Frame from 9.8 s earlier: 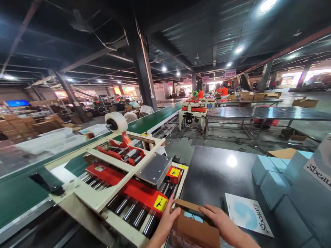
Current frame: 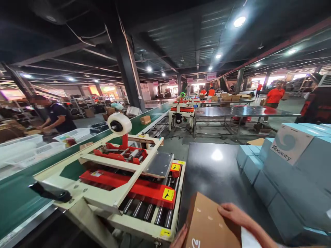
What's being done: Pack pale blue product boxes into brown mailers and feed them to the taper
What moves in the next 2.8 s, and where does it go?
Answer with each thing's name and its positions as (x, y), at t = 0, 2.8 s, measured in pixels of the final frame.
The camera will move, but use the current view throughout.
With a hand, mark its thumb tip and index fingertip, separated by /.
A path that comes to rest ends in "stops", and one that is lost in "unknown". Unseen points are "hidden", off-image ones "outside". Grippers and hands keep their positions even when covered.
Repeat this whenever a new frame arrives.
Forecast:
brown cardboard mailer: (212, 225) (205, 191)
left hand: outside/(189, 228) (195, 239)/(191, 221)
right hand: (215, 213)/(222, 223) (211, 201)/(216, 186)

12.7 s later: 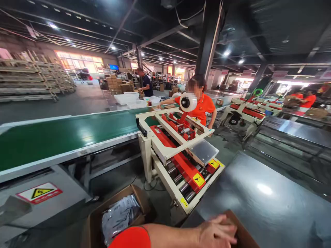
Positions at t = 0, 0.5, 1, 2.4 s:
brown cardboard mailer: (239, 233) (216, 232) hidden outside
left hand: (228, 239)/(235, 242) outside/(213, 226) (201, 206)/(205, 195) (208, 209)/(212, 209)

